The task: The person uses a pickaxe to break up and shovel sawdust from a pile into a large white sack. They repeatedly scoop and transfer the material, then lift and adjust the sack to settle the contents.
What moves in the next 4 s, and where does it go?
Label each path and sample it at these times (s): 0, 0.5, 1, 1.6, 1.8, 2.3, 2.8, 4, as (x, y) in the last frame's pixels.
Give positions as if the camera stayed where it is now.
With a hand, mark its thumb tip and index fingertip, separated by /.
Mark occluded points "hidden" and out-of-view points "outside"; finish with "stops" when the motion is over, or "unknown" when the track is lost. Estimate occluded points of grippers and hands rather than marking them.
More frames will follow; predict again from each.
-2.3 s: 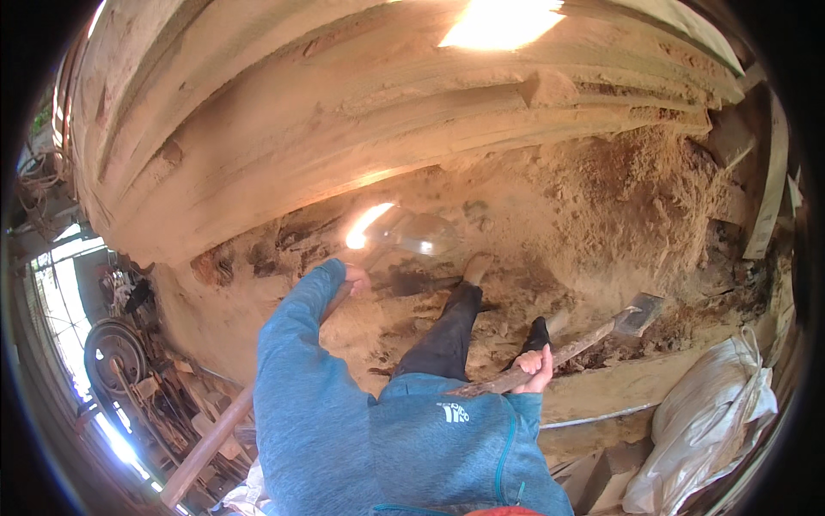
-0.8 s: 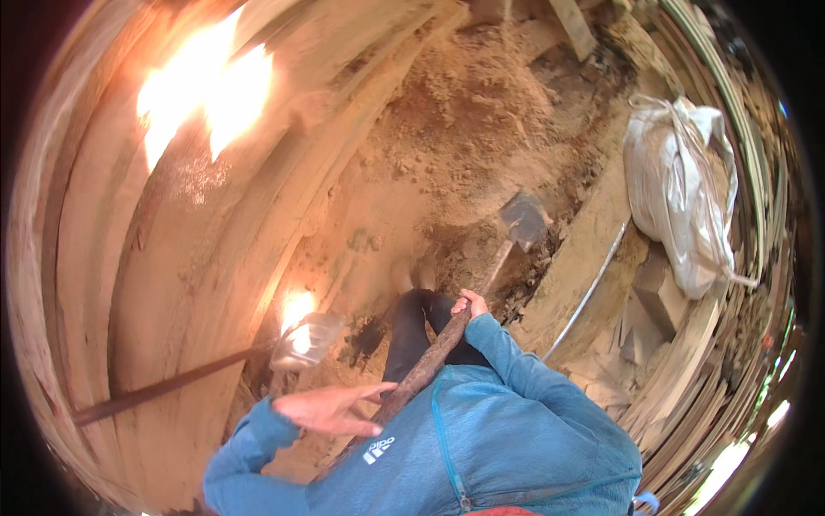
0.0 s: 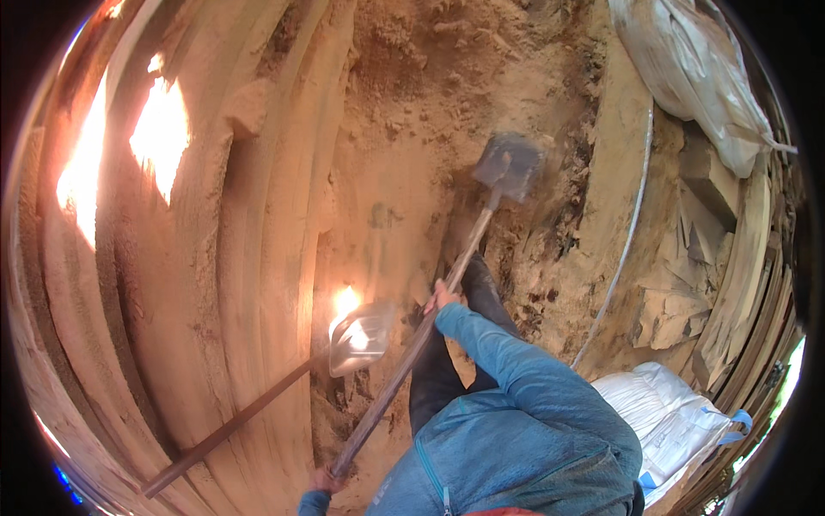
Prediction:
dark square-bladed shovel with rough wooden handle: (436, 307) (405, 334) (470, 229) (493, 168) (537, 103) hidden (713, 53) (476, 273)
left hand: (349, 477)/(341, 469) (352, 480)/(342, 475) (441, 405)/(428, 401) (426, 343)/(410, 332) (443, 288)/(425, 273) (665, 109)/(661, 88) (590, 184)/(582, 163) (426, 471)/(408, 459)
right hand: (442, 280)/(431, 303) (395, 326)/(394, 337) (465, 196)/(467, 209) (469, 168)/(466, 185) (511, 88)/(511, 107) unknown

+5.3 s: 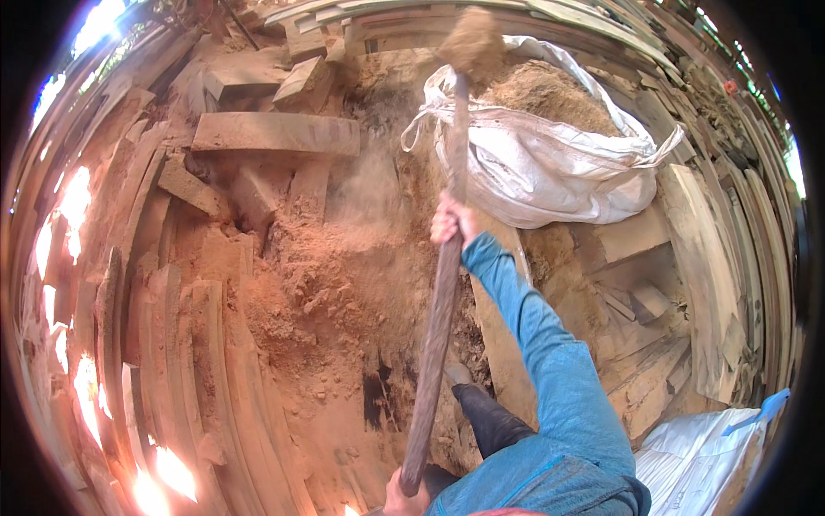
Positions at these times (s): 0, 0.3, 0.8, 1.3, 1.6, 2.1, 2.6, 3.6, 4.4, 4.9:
dark square-bladed shovel with rough wooden handle: (450, 252) (476, 227) (397, 443) (401, 511) (384, 439) (392, 433) (388, 314) (399, 456) (383, 382) (370, 354)
left hand: (424, 476)/(403, 471) (421, 445)/(408, 434) outside outside outside outside (383, 513)/(371, 506) outside (423, 513)/(413, 506) outside/(391, 511)
right hand: (447, 193)/(452, 214) (482, 160)/(478, 181) (381, 421)/(391, 435) (398, 512)/outside (374, 421)/(377, 425) (377, 424)/(383, 426) (377, 275)/(387, 284) (388, 451)/(394, 464) (375, 360)/(379, 366) (355, 332)/(361, 339)

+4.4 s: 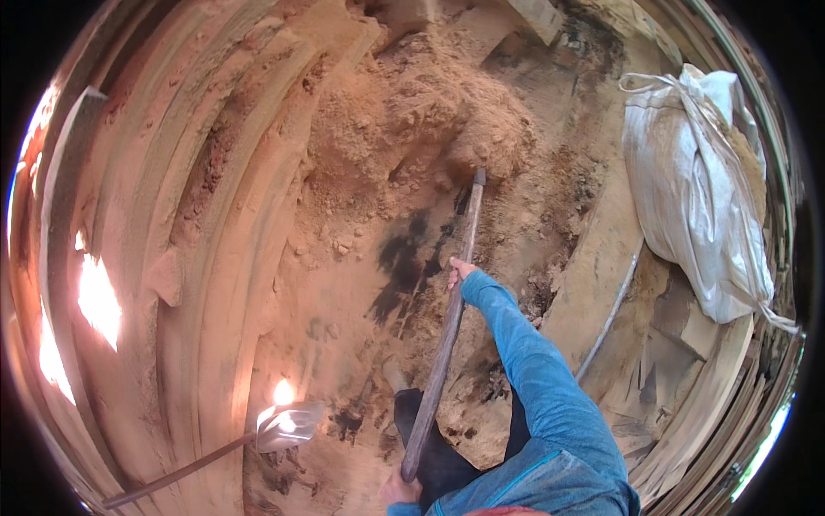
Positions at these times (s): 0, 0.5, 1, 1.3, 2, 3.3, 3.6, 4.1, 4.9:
dark square-bladed shovel with rough wooden handle: (458, 294) (510, 269) (753, 238) (741, 252) (370, 383) (486, 307) (529, 374) (479, 272) (313, 389)
left hand: (412, 476)/(405, 464) (401, 490)/(394, 475) (555, 447)/(577, 437) (506, 422)/(522, 412) unknown
right hand: (451, 257)/(451, 266) (505, 226)/(501, 238) (753, 192)/(744, 201) (760, 215)/(752, 230) (376, 338)/(392, 352) (452, 316)/(454, 313) (467, 362)/(483, 365) (448, 285)/(454, 288) (322, 370)/(320, 372)

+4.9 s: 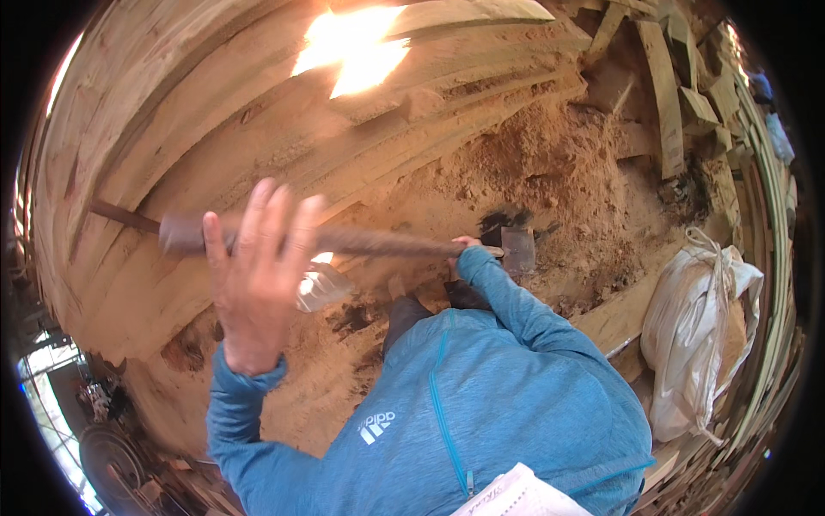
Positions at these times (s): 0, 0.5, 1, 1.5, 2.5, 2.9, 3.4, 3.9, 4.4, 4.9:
dark square-bladed shovel with rough wooden handle: (432, 248) (372, 306) (323, 333) (344, 279) (389, 298) (493, 257) (688, 300) (624, 277) (361, 305) (400, 251)
left hand: (291, 248)/(300, 225) (266, 409)/(261, 401) (243, 454)/(236, 447) (263, 375)/(259, 369) (300, 412)/(295, 405) (337, 305)/(337, 290) (577, 280)/(600, 269) (453, 267)/(458, 256) (248, 415)/(246, 402) (311, 360)/(312, 348)
right hand: (453, 239)/(450, 240) (386, 281)/(382, 294) (317, 322)/(317, 329) (348, 265)/(347, 270) (385, 282)/(385, 290) (494, 240)/(489, 246) (713, 295)/(699, 292) (658, 267)/(644, 264) (366, 289)/(357, 300) (409, 233)/(405, 240)

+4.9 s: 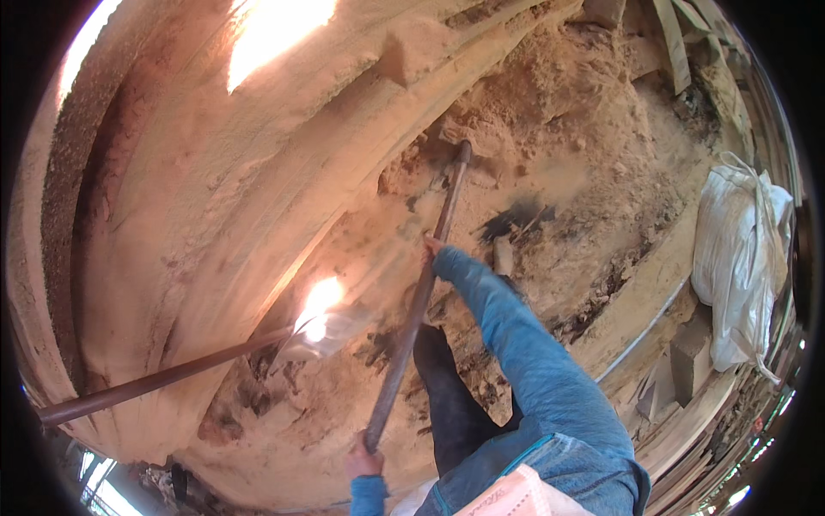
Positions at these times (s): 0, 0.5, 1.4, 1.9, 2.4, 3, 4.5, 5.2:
dark square-bladed shovel with rough wooden handle: (428, 273) (444, 302) (717, 251) (780, 262) (559, 284) (388, 350) (681, 230) (745, 236)
left hand: (370, 451)/(365, 438) (388, 462)/(381, 451) (562, 354)/(581, 326) (702, 264)/(725, 252) (364, 423)/(361, 400) outside (506, 371)/(515, 344) (623, 304)/(636, 277)
right hand: (426, 237)/(426, 249) (439, 263)/(439, 275) (722, 217)/(709, 229) (789, 255)/(779, 245) (581, 238)/(563, 255) (385, 321)/(387, 333) (687, 198)/(668, 213) (758, 219)/(748, 217)

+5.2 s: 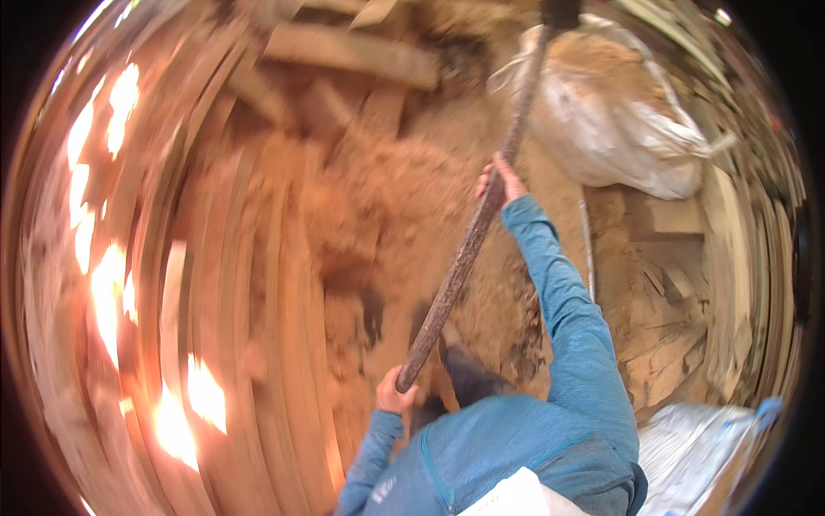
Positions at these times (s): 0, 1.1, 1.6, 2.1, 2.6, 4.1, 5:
dark square-bladed shovel with rough wooden handle: (487, 206) (392, 376) (424, 344) (417, 322) (469, 122) (411, 417) (438, 329)
left hand: (415, 386)/(406, 369) (388, 500)/(376, 485) (442, 478)/(428, 464) (403, 482)/(390, 465) (385, 300)/(377, 270) outside (460, 465)/(442, 455)
right hand: (497, 157)/(490, 171) (393, 346)/(396, 351) (415, 327)/(418, 334) (410, 304)/(412, 315) (471, 93)/(469, 110) (401, 406)/(404, 415) (426, 314)/(430, 322)

